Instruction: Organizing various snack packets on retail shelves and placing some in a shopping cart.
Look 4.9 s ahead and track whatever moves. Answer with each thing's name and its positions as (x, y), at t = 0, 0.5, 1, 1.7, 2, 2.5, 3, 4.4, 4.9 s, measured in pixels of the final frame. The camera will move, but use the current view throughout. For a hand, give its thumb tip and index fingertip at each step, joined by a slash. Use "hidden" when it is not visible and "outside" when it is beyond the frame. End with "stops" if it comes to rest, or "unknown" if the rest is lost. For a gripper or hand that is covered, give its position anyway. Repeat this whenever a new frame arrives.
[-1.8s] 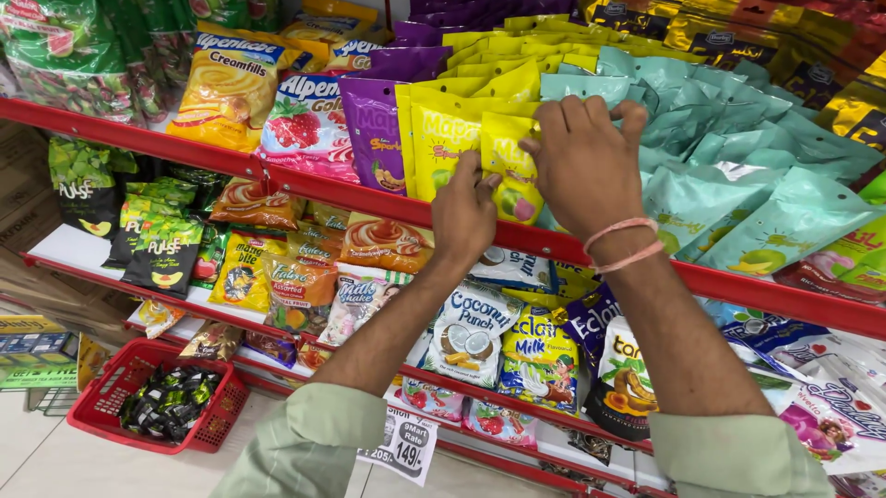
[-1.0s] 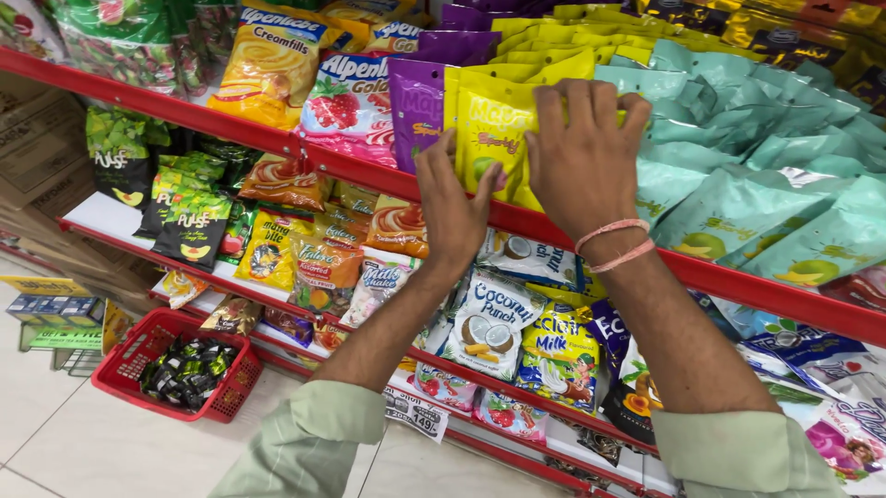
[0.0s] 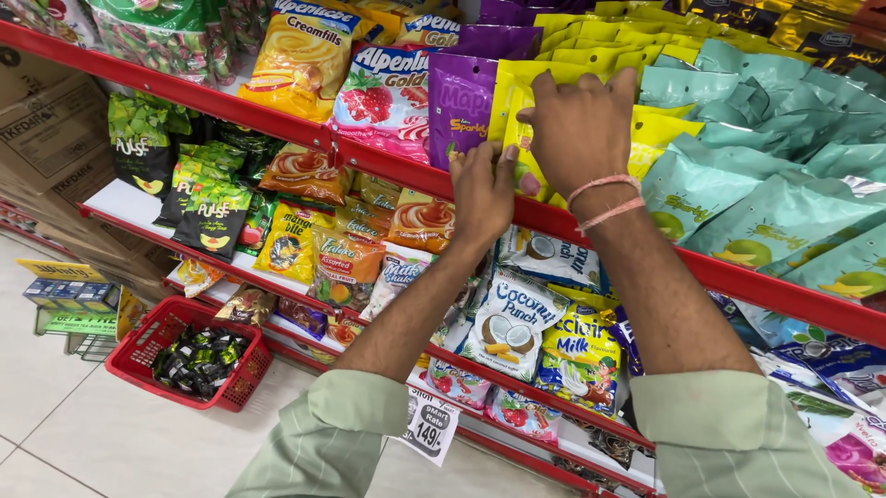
purple Mapro candy pouch: (461, 111) (466, 119) (471, 124) (456, 125) (454, 125) (454, 128) (455, 129) (409, 103) (409, 103)
pink Alpenliebe Gold candy bag: (386, 101) (386, 101) (386, 101) (386, 101) (386, 101) (386, 101) (386, 101) (410, 95) (400, 96)
left hand: (512, 150)/(507, 151) (455, 130)/(418, 103) (454, 128)/(452, 136) (437, 117)/(440, 128) (452, 141)/(448, 130) (461, 158)/(450, 138) (467, 159)/(454, 139) (393, 108)/(386, 94) (395, 122)/(395, 74)
right hand: (525, 116)/(551, 103) (500, 107)/(524, 64) (469, 109)/(480, 67) (451, 95)/(476, 85) (449, 122)/(471, 101) (455, 120)/(476, 108) (460, 127)/(480, 115) (392, 121)/(403, 91) (423, 105)/(422, 61)

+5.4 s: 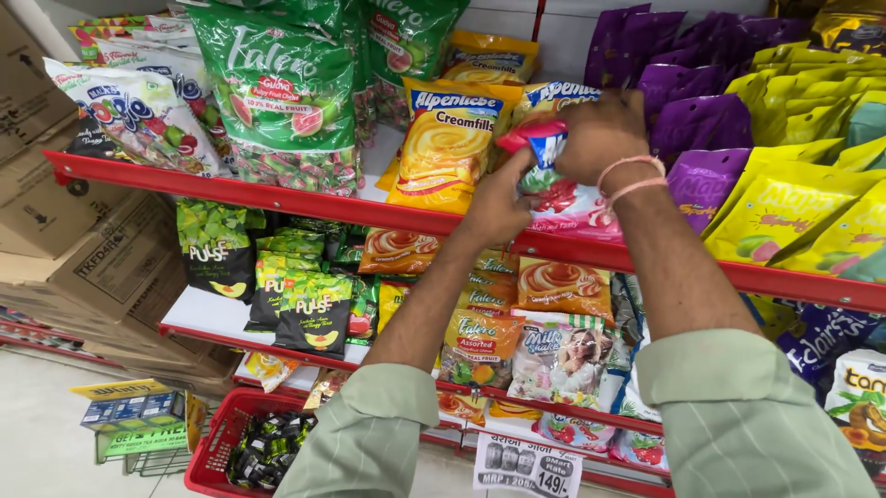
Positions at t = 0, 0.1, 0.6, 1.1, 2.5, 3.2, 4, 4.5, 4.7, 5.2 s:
pink Alpenliebe Gold candy bag: (565, 177) (560, 175) (573, 169) (566, 169) (586, 177) stops
yellow Alpenliebe Creamfills bag: (447, 145) (447, 145) (447, 145) (447, 145) (457, 144) (462, 138) (473, 137) (467, 133) (467, 132) (472, 140)
left hand: (530, 205)/(540, 156) (546, 203)/(531, 155) (554, 222)/(540, 182) (552, 184)/(552, 181) (439, 133)/(409, 132) (444, 151)/(437, 139) (440, 152)/(446, 140) (434, 132)/(423, 138) (438, 142)/(431, 140) (439, 145)/(429, 142)
right hand: (567, 166)/(557, 128) (571, 153)/(570, 130) (602, 131)/(601, 103) (593, 140)/(602, 117) (448, 178)/(490, 133) (455, 179)/(464, 136) (432, 189)/(451, 133) stops

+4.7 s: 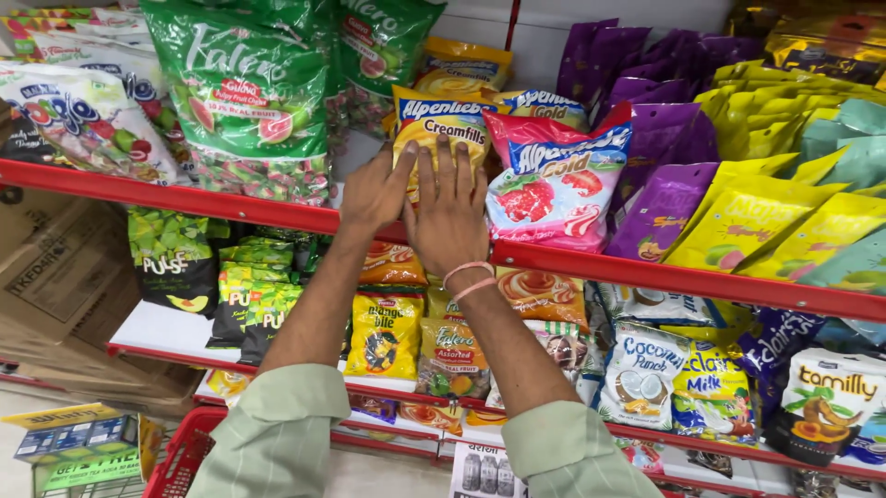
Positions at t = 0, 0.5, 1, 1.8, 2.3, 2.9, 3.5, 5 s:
yellow Alpenliebe Creamfills bag: (440, 144) (446, 153) (446, 154) (449, 155) (429, 160) (387, 167) stops
green Falero guava candy bag: (246, 100) (246, 100) (246, 100) (246, 100) (246, 100) (267, 114) (268, 115) (367, 120)
left hand: (412, 154)/(404, 151) (413, 157)/(402, 153) (415, 159)/(395, 125) (414, 158)/(392, 128) (391, 210)/(374, 172) (262, 167)/(198, 129) (268, 164)/(226, 134) (362, 200)/(325, 140)
right hand: (406, 203)/(425, 148) (406, 201)/(427, 145) (409, 207)/(427, 150) (410, 208)/(427, 151) (412, 202)/(430, 151) (300, 191)/(347, 129) (315, 189)/(348, 143) (412, 187)/(448, 134)

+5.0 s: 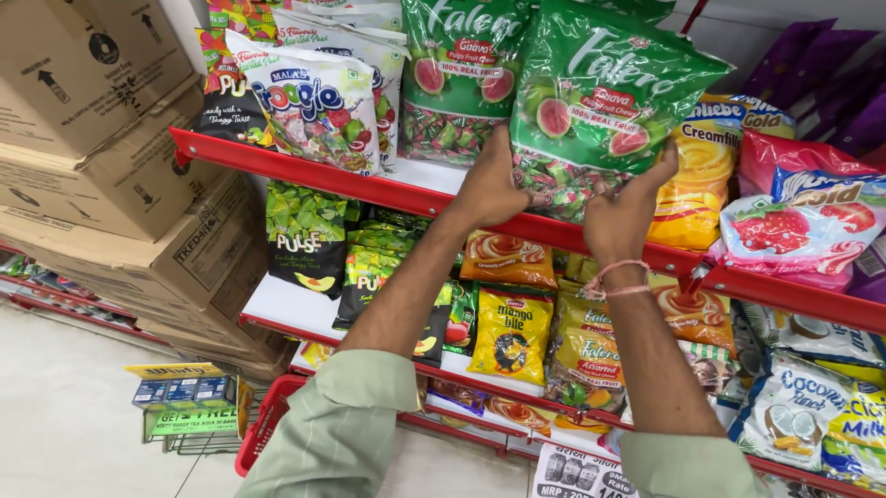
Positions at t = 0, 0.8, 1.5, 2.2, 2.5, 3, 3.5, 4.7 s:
green Falero guava candy bag: (598, 113) (596, 109) (602, 112) (609, 104) (606, 106) (598, 105) (603, 105) (631, 118)
green Falero guava candy bag: (464, 72) (464, 72) (464, 72) (464, 72) (464, 72) (464, 72) (464, 72) (486, 74)
left hand: (546, 193)/(515, 128) (535, 184)/(510, 118) (536, 190)/(512, 125) (539, 191)/(516, 129) (536, 190)/(518, 136) (532, 191)/(513, 135) (535, 192)/(518, 139) (467, 149)/(416, 98)
right hand: (599, 184)/(665, 134) (598, 193)/(653, 129) (599, 196)/(645, 133) (545, 186)/(585, 124) (544, 187)/(583, 125) (538, 186)/(569, 125) (541, 184)/(573, 124) (463, 120)/outside

